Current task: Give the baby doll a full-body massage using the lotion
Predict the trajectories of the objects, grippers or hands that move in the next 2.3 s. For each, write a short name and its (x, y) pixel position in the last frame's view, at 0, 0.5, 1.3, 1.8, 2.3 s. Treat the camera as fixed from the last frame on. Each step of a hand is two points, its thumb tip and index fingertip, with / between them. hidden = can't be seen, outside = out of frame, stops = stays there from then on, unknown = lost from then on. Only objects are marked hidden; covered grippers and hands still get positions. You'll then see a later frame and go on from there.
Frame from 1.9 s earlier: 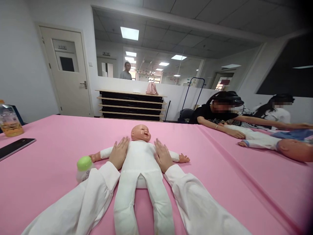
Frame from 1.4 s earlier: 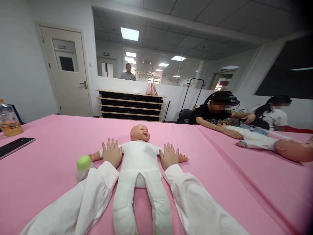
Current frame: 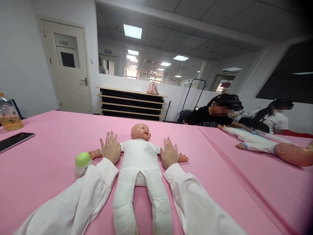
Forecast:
left hand: (119, 143)/(118, 136) (118, 145)/(116, 141) (119, 144)/(118, 138) (120, 145)/(119, 144) (127, 148)/(129, 141)
right hand: (162, 149)/(164, 140) (163, 149)/(165, 147) (163, 148)/(164, 142) (162, 150)/(163, 148) (156, 152)/(153, 145)

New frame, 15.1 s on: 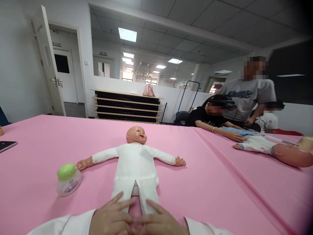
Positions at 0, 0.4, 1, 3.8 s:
left hand: (131, 234)/(133, 234) (121, 208)/(128, 192) (113, 227)/(126, 225) outside
right hand: outside (155, 222)/(144, 198) outside/(142, 230) (165, 171)/(164, 160)

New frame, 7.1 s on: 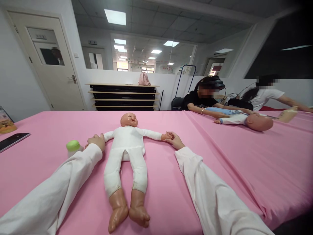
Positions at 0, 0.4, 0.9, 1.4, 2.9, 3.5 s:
left hand: (102, 143)/(101, 135) (103, 143)/(109, 137) (111, 120)/(102, 116) (117, 122)/(115, 121) (110, 137)/(109, 130) (114, 124)/(116, 120)
right hand: (164, 139)/(166, 133) (159, 132)/(163, 128) (152, 121)/(160, 116) (142, 124)/(142, 118) unknown

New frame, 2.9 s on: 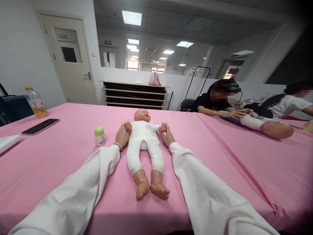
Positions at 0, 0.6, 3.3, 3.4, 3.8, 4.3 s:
left hand: (129, 129)/(128, 123) (130, 118)/(132, 115) (126, 138)/(126, 130) (128, 136)/(124, 126) (130, 121)/(126, 119) (132, 120)/(132, 119)

